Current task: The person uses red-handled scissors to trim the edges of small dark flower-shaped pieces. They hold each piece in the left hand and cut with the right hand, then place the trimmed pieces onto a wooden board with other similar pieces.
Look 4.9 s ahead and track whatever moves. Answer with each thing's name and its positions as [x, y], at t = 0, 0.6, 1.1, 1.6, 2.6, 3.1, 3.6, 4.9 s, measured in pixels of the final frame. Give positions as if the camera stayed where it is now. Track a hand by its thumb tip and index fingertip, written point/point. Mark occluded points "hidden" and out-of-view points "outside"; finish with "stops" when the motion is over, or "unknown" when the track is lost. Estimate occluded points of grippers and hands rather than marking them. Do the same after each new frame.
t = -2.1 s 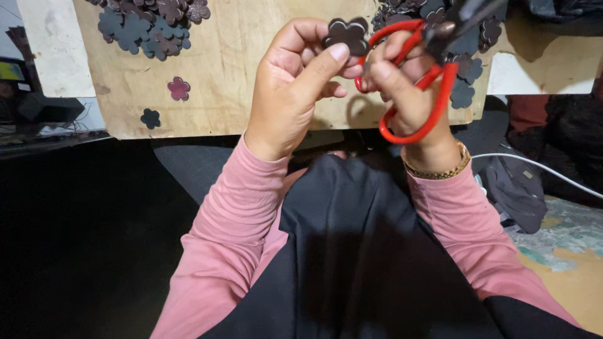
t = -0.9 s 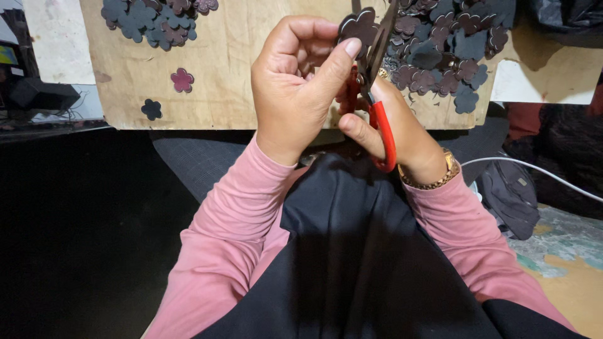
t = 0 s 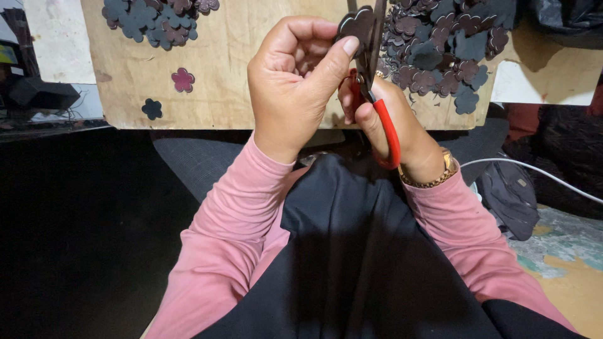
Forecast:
red-handled scissors: [367, 83] [365, 81] [368, 80] [369, 80] [360, 87] [361, 85] [365, 87] [390, 74]
dark brown flower-shaped piece: [356, 28] [351, 26] [358, 18] [354, 14] [346, 40] [347, 37] [354, 34] [353, 27]
left hand: [349, 46]/[335, 33] [348, 45]/[334, 30] [352, 44]/[351, 45] [347, 37]/[348, 40] [335, 55]/[331, 64] [335, 55]/[331, 54] [342, 50]/[332, 42] [342, 47]/[330, 37]
right hand: [365, 114]/[347, 103] [360, 107]/[348, 106] [363, 104]/[346, 102] [367, 108]/[345, 106] [364, 124]/[348, 117] [362, 121]/[348, 113] [362, 127]/[346, 111] [373, 96]/[357, 87]

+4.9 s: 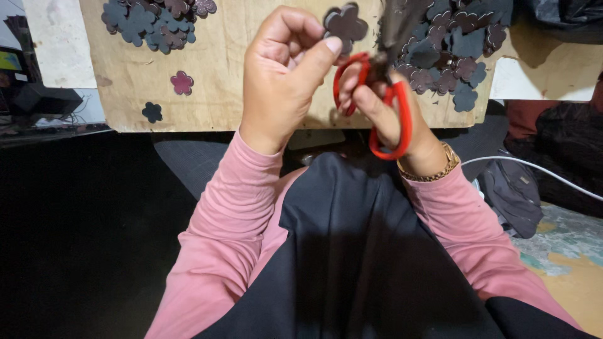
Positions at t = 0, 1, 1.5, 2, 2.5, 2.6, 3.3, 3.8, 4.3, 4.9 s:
red-handled scissors: [383, 72] [292, 73] [361, 59] [433, 39] [406, 62] [384, 75] [361, 103] [359, 107] [372, 90] [358, 96]
dark brown flower-shaped piece: [345, 26] [328, 48] [321, 57] [347, 73] [324, 53] [320, 50] [338, 63] [340, 66] [331, 56] [331, 52]
left hand: [335, 46]/[322, 36] [312, 54]/[312, 35] [317, 61]/[322, 56] [340, 72]/[351, 68] [322, 58]/[332, 48] [321, 59]/[330, 41] [335, 74]/[331, 63] [338, 80]/[329, 67] [323, 66]/[314, 56] [331, 69]/[317, 47]
right hand: [366, 94]/[352, 85] [326, 62]/[329, 44] [342, 68]/[357, 39] [372, 70]/[386, 50] [352, 94]/[364, 76] [344, 113]/[353, 79] [332, 141]/[334, 102] [335, 141]/[337, 109] [363, 115]/[343, 93] [322, 129]/[359, 77]

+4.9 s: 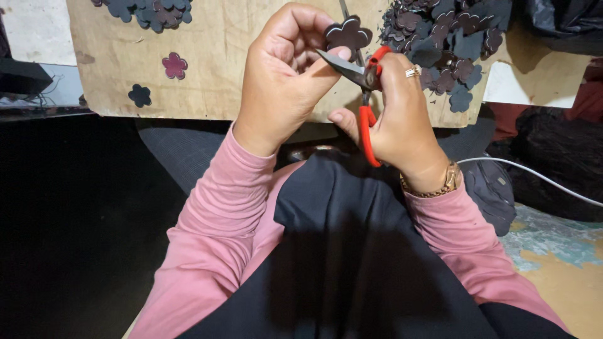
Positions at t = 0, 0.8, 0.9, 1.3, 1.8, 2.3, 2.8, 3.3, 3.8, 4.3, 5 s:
red-handled scissors: [367, 85] [372, 92] [371, 92] [372, 93] [427, 64] [439, 59] [469, 42] [463, 38] [388, 79] [371, 87] [369, 91]
dark brown flower-shaped piece: [348, 36] [356, 44] [356, 45] [357, 48] [358, 49] [362, 58] [377, 64] [372, 62] [356, 47] [353, 48] [356, 39]
left hand: [346, 54]/[333, 29] [352, 61]/[343, 44] [352, 62]/[344, 47] [354, 64]/[346, 48] [352, 59]/[343, 46] [363, 55]/[365, 57] [370, 63]/[377, 62] [367, 58]/[374, 59] [354, 47]/[358, 38] [354, 49]/[362, 31] [343, 49]/[332, 2]
right hand: [329, 116]/[370, 65] [364, 125]/[342, 91] [363, 129]/[344, 90] [364, 127]/[346, 100] [381, 83]/[373, 72] [378, 69]/[398, 50] [402, 62]/[416, 46] [396, 61]/[408, 51] [352, 111]/[356, 75] [350, 120]/[342, 87] [350, 128]/[340, 96]

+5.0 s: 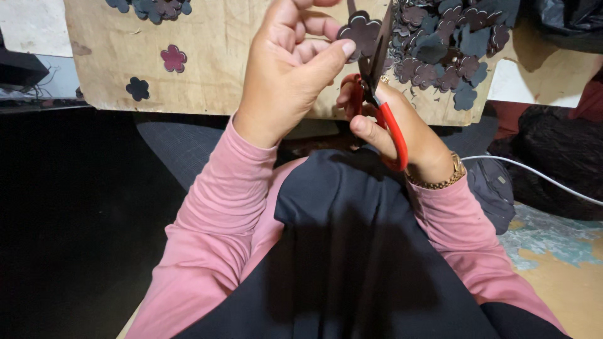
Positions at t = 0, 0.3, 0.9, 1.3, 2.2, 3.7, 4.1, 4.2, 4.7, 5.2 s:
red-handled scissors: [371, 89] [372, 94] [374, 90] [374, 89] [374, 82] [395, 81] [424, 21] [423, 20] [426, 25] [417, 31]
dark brown flower-shaped piece: [360, 35] [363, 36] [369, 46] [371, 43] [369, 35] [363, 23] [367, 28] [364, 28] [350, 18] [343, 17]
left hand: [346, 45]/outside [344, 45]/outside [350, 53]/outside [354, 48]/outside [353, 47]/[324, 1] [347, 41]/outside [354, 45]/[331, 11] [355, 45]/[338, 7] [348, 24]/[343, 22] [344, 23]/[342, 10]
right hand: [352, 126]/[342, 93] [356, 133]/[341, 99] [356, 131]/[346, 97] [375, 124]/[352, 113] [369, 117]/[347, 104] [377, 103]/[359, 86] [374, 42]/[369, 32] [371, 42]/[367, 31] [379, 33]/[374, 43] [372, 57]/[377, 47]

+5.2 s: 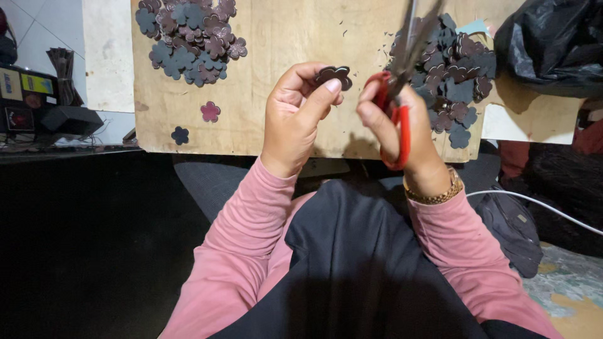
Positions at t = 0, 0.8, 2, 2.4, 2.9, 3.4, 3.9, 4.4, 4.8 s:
red-handled scissors: [396, 87] [358, 118] [362, 77] [369, 14] [369, 67] [369, 70] [370, 67] [369, 66] [417, 39]
dark brown flower-shaped piece: [334, 79] [339, 80] [342, 33] [346, 20] [350, 2] [355, 18] [357, 18] [358, 15] [356, 7]
left hand: [334, 84]/[332, 74] [336, 94]/[316, 62] [342, 40]/[333, 28] unknown
right hand: [360, 108]/[365, 99] [339, 150]/[339, 121] [353, 96]/[351, 106] [359, 19]/[347, 51] [365, 95]/[346, 90] [365, 103]/[353, 95] [382, 95]/[361, 108] [370, 92]/[349, 91] [371, 51]/[370, 47]

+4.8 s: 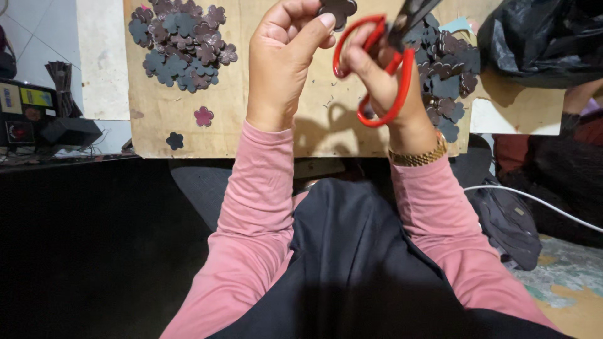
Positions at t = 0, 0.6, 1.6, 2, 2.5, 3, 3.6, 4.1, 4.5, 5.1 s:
red-handled scissors: [396, 38] [428, 26] [365, 58] [360, 56] [354, 56] [355, 57] [350, 70] [352, 64] stops
dark brown flower-shaped piece: [336, 9] [344, 20] [322, 6] [332, 10] [334, 24] [342, 8] [322, 9] [334, 11] [337, 10] [342, 7]
left hand: [326, 19]/[320, 5] [339, 21]/[341, 24] [321, 14]/[325, 6] [326, 22]/[334, 8] [330, 33]/[334, 27] [330, 17]/[331, 9] [315, 13]/outside [328, 19]/outside [330, 16]/outside [333, 16]/[323, 8]
right hand: [352, 51]/[352, 47] [368, 36]/[385, 29] [336, 82]/[342, 61] [353, 78]/[328, 88] [339, 96]/[333, 94] [343, 81]/[338, 63] [371, 108]/[330, 83] [368, 106]/[334, 81] [370, 103]/[336, 80] [363, 91]/[340, 89]

